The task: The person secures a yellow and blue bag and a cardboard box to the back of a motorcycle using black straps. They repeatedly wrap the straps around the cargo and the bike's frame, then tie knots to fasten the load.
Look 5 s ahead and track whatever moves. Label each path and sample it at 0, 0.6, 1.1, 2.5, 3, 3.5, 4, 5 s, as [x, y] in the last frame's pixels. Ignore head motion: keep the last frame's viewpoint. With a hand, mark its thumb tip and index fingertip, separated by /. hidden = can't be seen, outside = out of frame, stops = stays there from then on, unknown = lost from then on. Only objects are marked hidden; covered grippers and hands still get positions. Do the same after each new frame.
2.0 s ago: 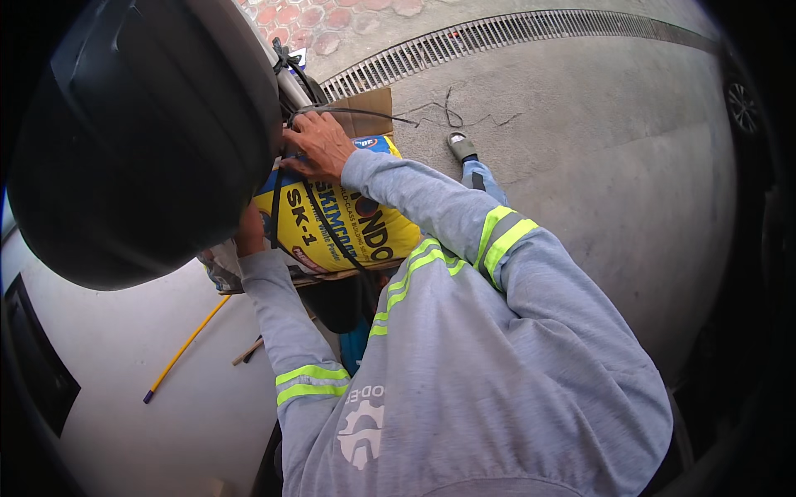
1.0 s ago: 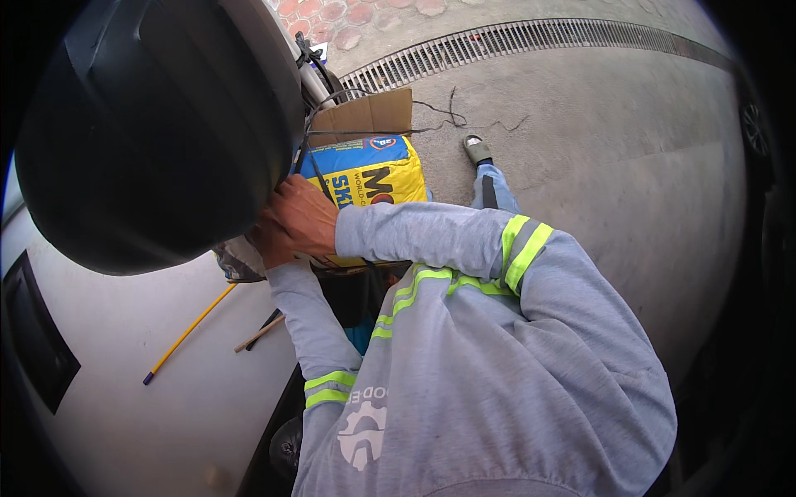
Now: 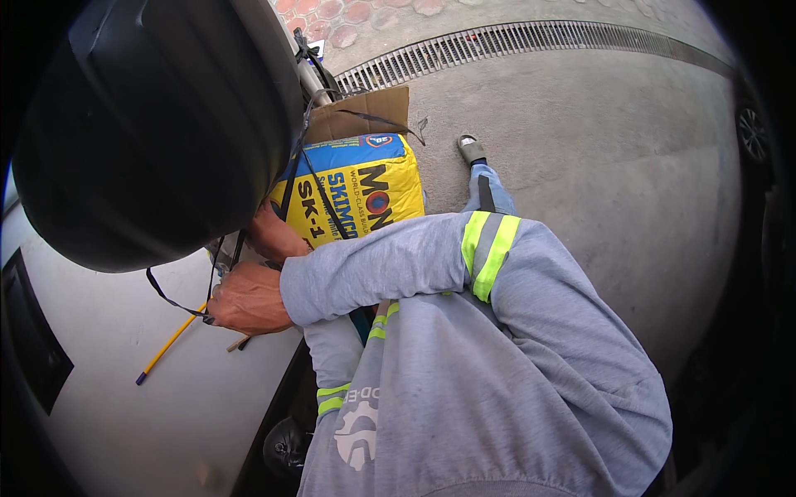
long black rubber strap: [214, 271] [225, 304] [267, 275] [223, 310] [266, 340] [285, 295] [198, 347] [281, 243]
left hand: [251, 216]/[250, 208] [143, 392]/[166, 408] [241, 305]/[241, 279] [141, 404]/[160, 412] [233, 301]/[272, 313] [257, 366]/[265, 391] [132, 434]/[135, 436] [202, 362]/[202, 359]
right hand: [237, 318]/[224, 304] [299, 182]/[291, 159] [243, 381]/[260, 363] [266, 277]/[276, 266] [282, 471]/[288, 443] [403, 124]/[413, 110] [399, 199]/[396, 141] [390, 181]/[391, 132]

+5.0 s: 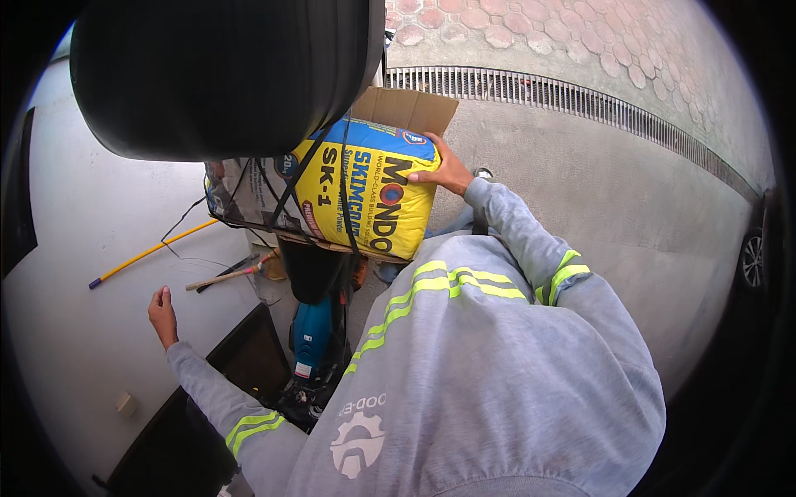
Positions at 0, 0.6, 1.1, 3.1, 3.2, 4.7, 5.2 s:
long black rubber strap: [284, 199] [295, 179] [279, 195] [291, 191] [290, 187] [329, 157] [331, 183]
left hand: [163, 286]/[163, 284] [366, 111]/[356, 111] [307, 154]/[288, 141] [283, 147]/[280, 127] [288, 143]/[286, 123] [327, 103]/[321, 99] [301, 186]/[299, 197]

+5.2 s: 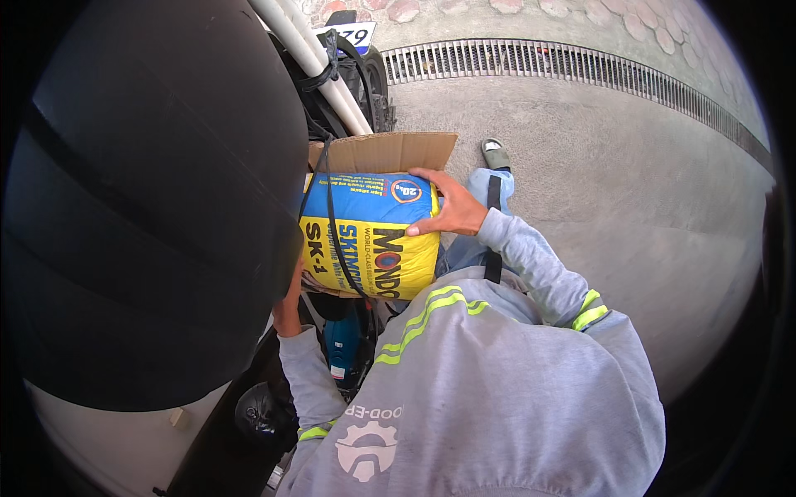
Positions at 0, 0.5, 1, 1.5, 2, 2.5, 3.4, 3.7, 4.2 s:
long black rubber strap: [331, 221] [330, 208] [330, 196] [314, 203] [304, 237] [320, 213] [305, 240] [288, 260] [320, 160]
left hand: [297, 244]/[298, 254] [297, 305]/[287, 301] [397, 276]/[386, 270] [392, 263]/[382, 264] [365, 284]/[351, 284] [391, 277]/[382, 274] [369, 288]/[358, 288] [347, 213]/[327, 202] [317, 175]/[305, 170]
right hand: [410, 236]/[413, 172] [417, 229]/[420, 164] [446, 168]/[430, 157] [440, 163]/[421, 146] [477, 158]/[445, 156] [449, 202]/[425, 207] [450, 202]/[429, 208] [441, 208]/[415, 213] [430, 221]/[411, 232]

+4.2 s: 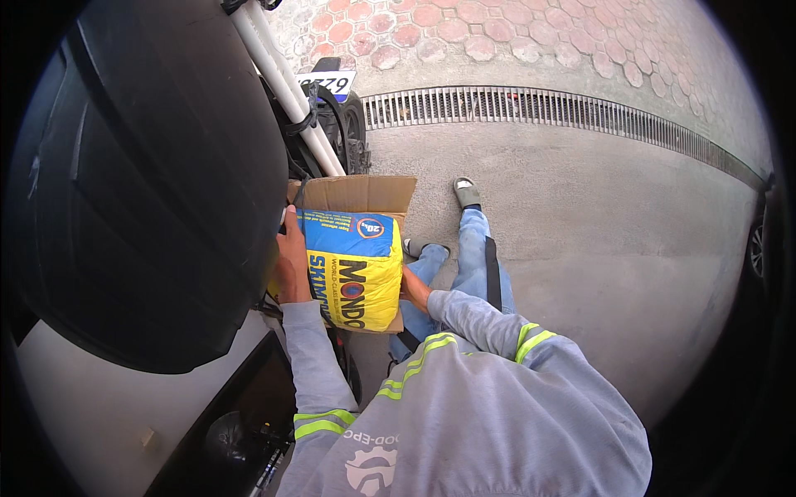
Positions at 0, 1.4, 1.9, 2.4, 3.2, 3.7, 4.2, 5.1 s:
long black rubber strap: [298, 196] [286, 243] [297, 219] [295, 203] [284, 225] [279, 254] [270, 318] [264, 292]
left hand: [295, 209]/[285, 204] [229, 268]/[235, 262] [266, 227]/[251, 214] [312, 197]/[297, 201] [288, 230]/[283, 218] [257, 251]/[240, 244] [178, 347]/[167, 341] [161, 333]/[150, 328]
right hand: [397, 259]/[380, 270] [395, 285]/[380, 291] [395, 287]/[381, 292] [396, 302]/[382, 304] [411, 224]/[407, 234] [418, 198]/[383, 199] [410, 203]/[383, 204] [412, 197]/[389, 201]

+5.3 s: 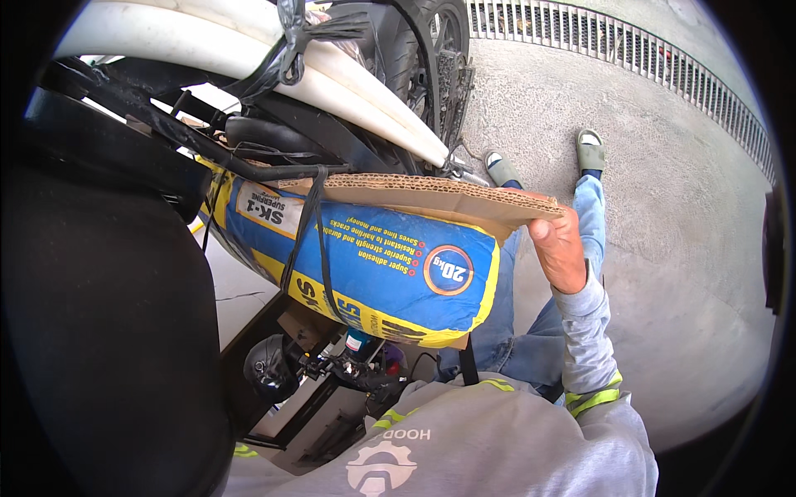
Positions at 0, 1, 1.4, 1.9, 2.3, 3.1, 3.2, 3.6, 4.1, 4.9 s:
long black rubber strap: [313, 211] [302, 223] [299, 227] [299, 244] [307, 236] [279, 253] [283, 252] [311, 228] [292, 232] [276, 244]
left hand: [185, 280]/[175, 272] [292, 203]/[290, 197] [277, 200]/[247, 176] [312, 250]/[294, 256] [329, 251]/[310, 268] [312, 257]/[303, 288] [304, 248]/[295, 286] [333, 231]/[321, 274] [312, 228]/[305, 273] [307, 244]/[298, 283]
right hand: [534, 224]/[500, 194] [456, 348]/[460, 270] [458, 351]/[452, 292] [458, 343]/[456, 286] [450, 340]/[447, 277] [432, 351]/[439, 292] [429, 356]/[430, 297] [434, 354]/[443, 269] [488, 327]/[477, 277] [443, 154]/[440, 155]

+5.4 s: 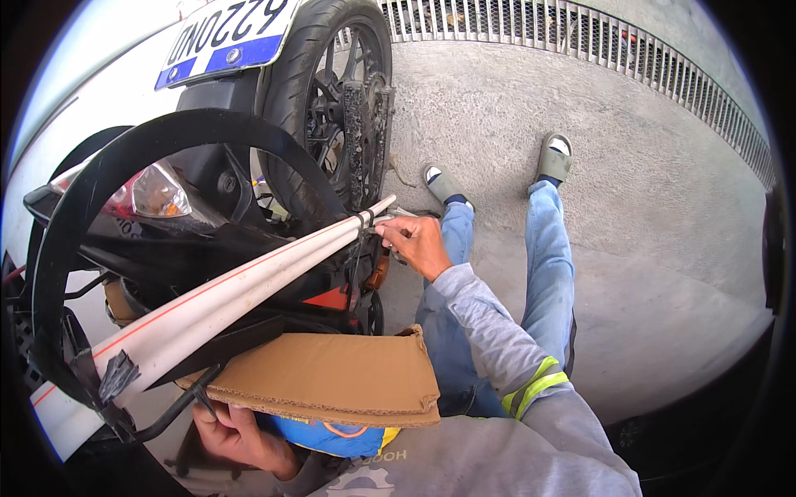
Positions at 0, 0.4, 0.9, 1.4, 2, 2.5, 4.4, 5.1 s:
long black rubber strap: [205, 401] [225, 358] [230, 411] [253, 277] [265, 236] [288, 313] [417, 263] [417, 261]
left hand: [231, 394]/[235, 423] [247, 353]/[247, 386] [278, 417]/[248, 408] [357, 345]/[356, 314] [367, 308]/[365, 289] [354, 343]/[367, 336] [478, 420]/[485, 420] [538, 423]/[526, 417]
right hand: [381, 231]/[381, 229] [436, 299]/[412, 279] [404, 387]/[424, 316] [420, 378]/[409, 316] [412, 400]/[418, 321] [424, 391]/[408, 327] [422, 390]/[408, 322] [415, 378]/[415, 300]

